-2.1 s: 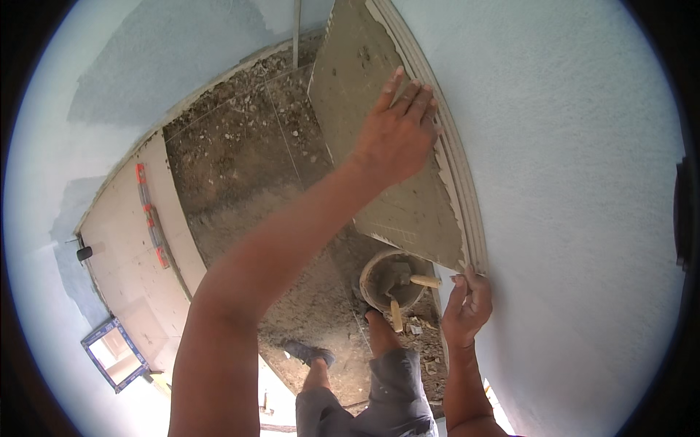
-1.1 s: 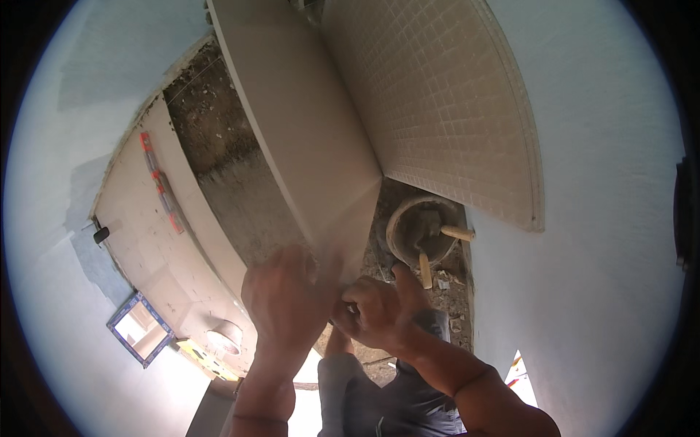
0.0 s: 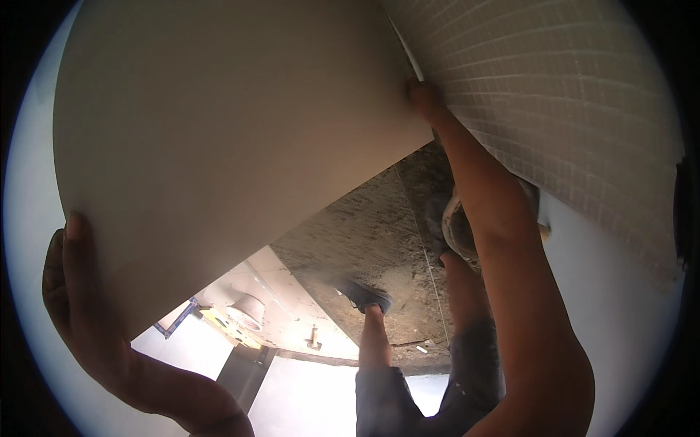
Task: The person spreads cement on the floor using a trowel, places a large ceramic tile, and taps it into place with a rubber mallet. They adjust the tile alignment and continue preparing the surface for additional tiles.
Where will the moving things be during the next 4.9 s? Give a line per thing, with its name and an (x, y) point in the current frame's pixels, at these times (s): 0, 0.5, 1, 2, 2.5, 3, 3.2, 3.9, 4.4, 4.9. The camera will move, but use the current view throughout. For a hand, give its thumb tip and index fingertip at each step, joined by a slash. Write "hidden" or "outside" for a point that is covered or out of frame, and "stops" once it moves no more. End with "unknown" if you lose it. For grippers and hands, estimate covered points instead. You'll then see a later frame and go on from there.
large beige ceramic tile: (230, 120) (221, 168) (270, 229) (330, 206) (329, 195) (334, 183) (337, 172) (365, 122) (339, 154) (324, 181)
left hand: (70, 210)/(95, 232) (123, 329)/(98, 303) (211, 361)/(221, 368) (267, 276)/(276, 285) (269, 261)/(278, 271) (276, 253)/(284, 258) (281, 248)/(282, 251) unknown
right hand: (395, 88)/(412, 83) (409, 93)/(423, 107) (444, 238)/(449, 245) (427, 240)/(440, 241) (418, 226)/(432, 228) (420, 218)/(435, 216) (424, 207)/(442, 206) (439, 183)/(451, 182) (439, 188)/(453, 189) (295, 178)/(285, 154)

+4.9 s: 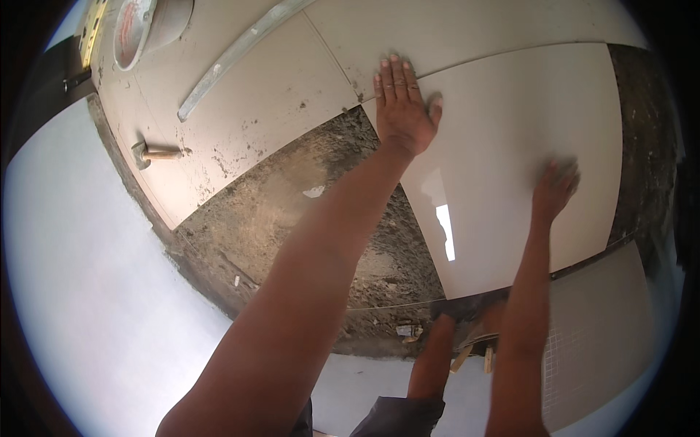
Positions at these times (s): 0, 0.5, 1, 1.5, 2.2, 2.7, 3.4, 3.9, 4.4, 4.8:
rubber mallet with wooden handle: (154, 155) (154, 155) (154, 155) (154, 155) (154, 155) (160, 116) (139, 83) (121, 49) outside (428, 46)
left hand: (437, 98)/(402, 62) (432, 106)/(396, 70) (427, 105)/(392, 70) (442, 105)/(406, 66) (449, 107)/(417, 65) (185, 88)/(178, 83) (157, 99)/(161, 101) (118, 121)/(132, 119) (189, 155)/(206, 125) (298, 220)/(311, 194)
right hand: (549, 163)/(575, 162) (563, 135)/(589, 146) (554, 135)/(582, 142) (568, 135)/(593, 148) (561, 118)/(586, 118) (530, 282)/(535, 282) (476, 261)/(483, 256) (434, 292)/(433, 290) (441, 318)/(440, 315) (428, 295)/(428, 292)

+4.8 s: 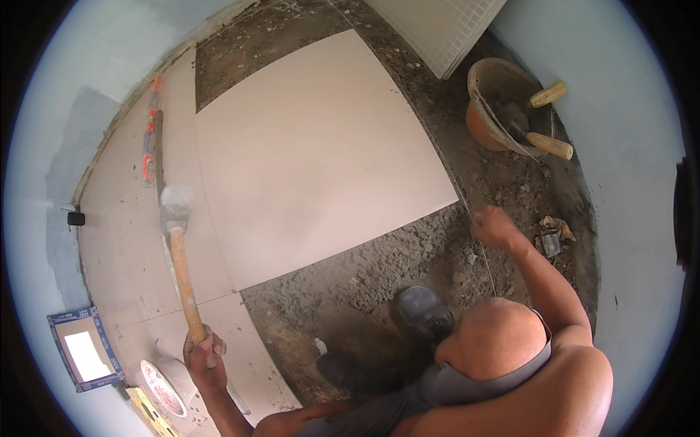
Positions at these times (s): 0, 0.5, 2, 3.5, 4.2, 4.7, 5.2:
rubber mallet with wooden handle: (180, 251) (272, 175) (215, 85) (323, 89) (239, 123) (203, 130) (233, 126)
left hand: (204, 343)/(206, 332) (301, 278)/(297, 266) (316, 214)/(273, 176) (311, 220)/(267, 179) (294, 218)/(247, 225) stops
right hand: (475, 227)/(479, 225) (356, 216)/(362, 225) (254, 113)/(274, 111) (345, 127)/(365, 134) (276, 139)/(298, 137) (242, 143)/(266, 157) (273, 164)/(296, 183)

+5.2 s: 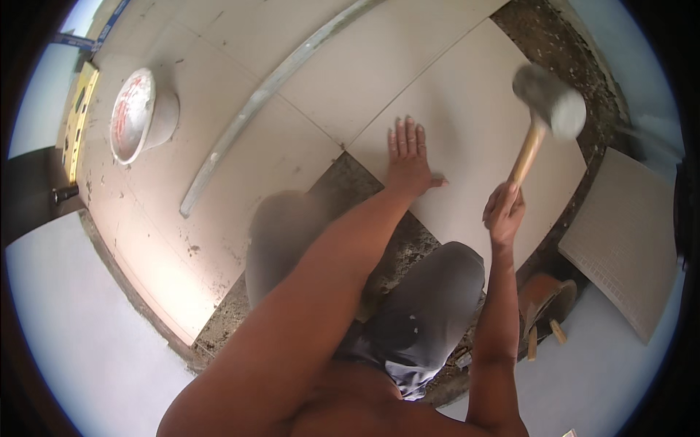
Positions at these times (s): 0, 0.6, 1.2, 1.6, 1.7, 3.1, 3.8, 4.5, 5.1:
rubber mallet with wooden handle: (537, 129) (479, 110) (582, 149) (534, 243) (510, 278) (507, 223) (503, 187) (472, 204) (553, 119)
left hand: (446, 181)/(418, 127) (446, 186)/(420, 135) (435, 187)/(413, 126) (420, 188)/(406, 119) (419, 186)/(408, 118) (423, 212)/(403, 164) (400, 180)/(360, 134) (399, 182)/(355, 136) (436, 181)/(423, 113)
right hand: (514, 182)/(494, 196) (484, 153)/(480, 179) (551, 205)/(527, 209) (496, 286)/(479, 291) (484, 302)/(466, 301) (489, 261)/(477, 266) (490, 241)/(479, 252) (461, 261)/(462, 261) (528, 152)/(513, 166)

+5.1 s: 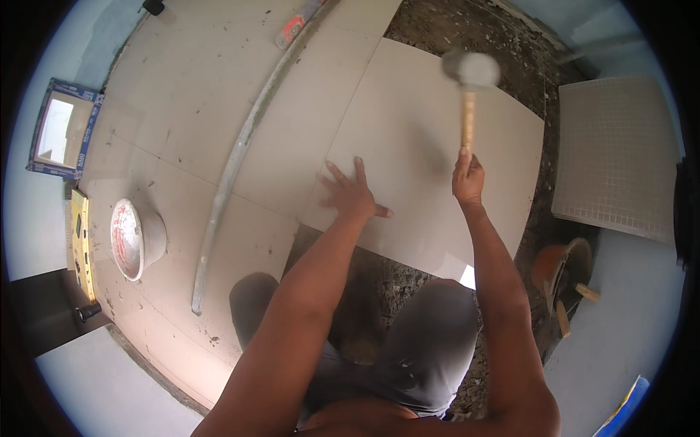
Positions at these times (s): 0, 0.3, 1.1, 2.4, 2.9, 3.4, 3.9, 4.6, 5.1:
rubber mallet with wooden handle: (469, 98) (475, 74) (452, 114) (498, 146) (492, 99) (449, 82) (483, 121) (439, 221) (477, 246)
right hand: (459, 146)/(455, 165) (463, 122)/(461, 142) (463, 152)/(465, 175) (495, 179)/(488, 198) (493, 138)/(485, 157) (458, 124)/(457, 143) (483, 165)/(475, 181) (459, 272)/(463, 283) (471, 297)/(475, 297)

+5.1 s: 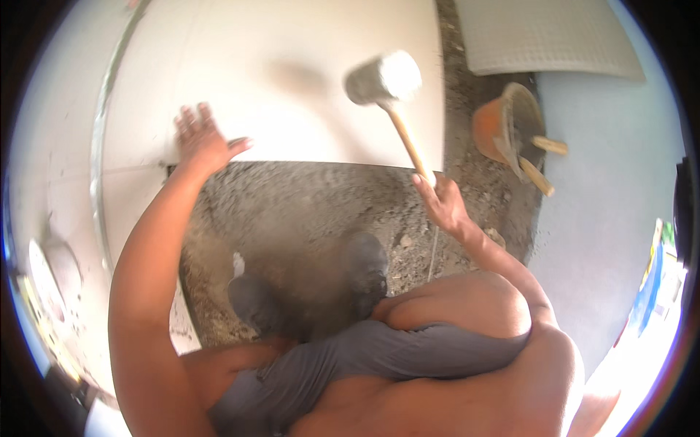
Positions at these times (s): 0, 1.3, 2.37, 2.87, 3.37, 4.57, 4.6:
rubber mallet with wooden handle: (396, 114) outside outside outside (336, 19) outside outside
left hand: (247, 143)/(201, 106) (251, 109)/(184, 89) (253, 86)/(194, 62) (252, 84)/(197, 59) (229, 144)/(180, 137) (279, 50)/(240, 40) (281, 49)/(241, 40)
right hand: (414, 176)/(420, 182) (359, 31)/(365, 62) outside (334, 0)/(344, 25) (364, 52)/(380, 75) (381, 38)/(382, 50) (390, 49)/(390, 57)

